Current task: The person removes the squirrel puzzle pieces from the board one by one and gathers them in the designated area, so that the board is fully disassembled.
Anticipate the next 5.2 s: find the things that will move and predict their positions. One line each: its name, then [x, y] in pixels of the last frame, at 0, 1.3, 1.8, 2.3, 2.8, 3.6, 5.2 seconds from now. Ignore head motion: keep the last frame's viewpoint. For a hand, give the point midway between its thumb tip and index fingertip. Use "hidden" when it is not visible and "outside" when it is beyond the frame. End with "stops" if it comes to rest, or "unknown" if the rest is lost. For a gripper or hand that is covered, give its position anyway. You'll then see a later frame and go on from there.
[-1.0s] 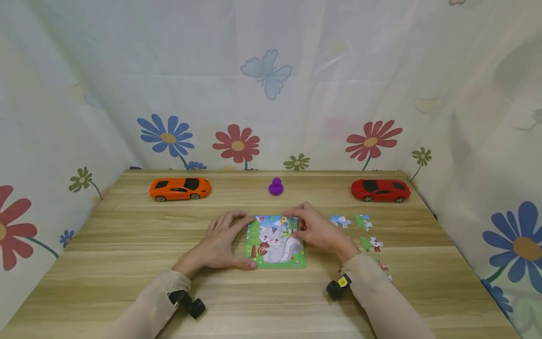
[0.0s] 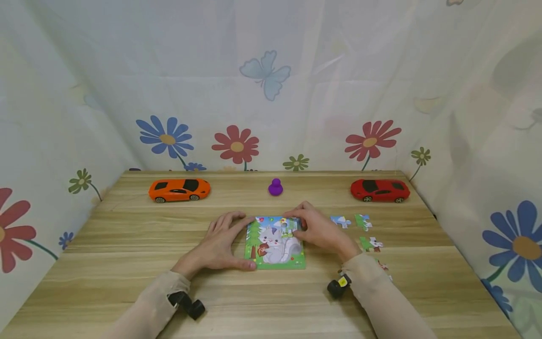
puzzle corner piece with sky and flower: [289, 225] [321, 200] [317, 212] [316, 222] [316, 223] [316, 224] hidden
right hand: [282, 223] [314, 202] [311, 211] [309, 219] [310, 220] [310, 219] [282, 233]

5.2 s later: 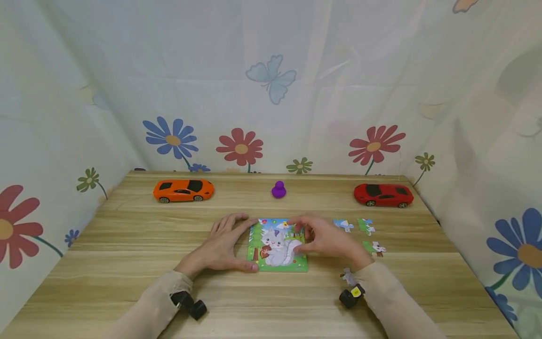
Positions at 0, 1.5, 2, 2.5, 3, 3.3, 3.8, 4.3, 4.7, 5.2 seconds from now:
puzzle edge piece with squirrel tail tip: [294, 242] [294, 242] [292, 241] [305, 228] [321, 227] [322, 237] [322, 247] stops
right hand: [285, 235] [285, 242] [285, 239] [296, 225] [314, 226] [315, 236] [314, 245] [314, 246] [314, 246] [314, 242]

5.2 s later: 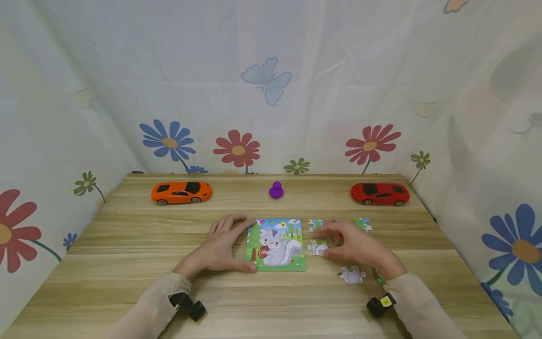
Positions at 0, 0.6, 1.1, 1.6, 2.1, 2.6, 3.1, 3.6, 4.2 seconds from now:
puzzle corner piece with tail base and grass: [293, 260] [293, 260] [293, 260] [293, 260] [294, 258] [292, 256] [293, 255] [291, 249] [310, 229]
right hand: [311, 241] [302, 226] [290, 236] [287, 250] [285, 255] [286, 253] [286, 254] [287, 248] [303, 228]

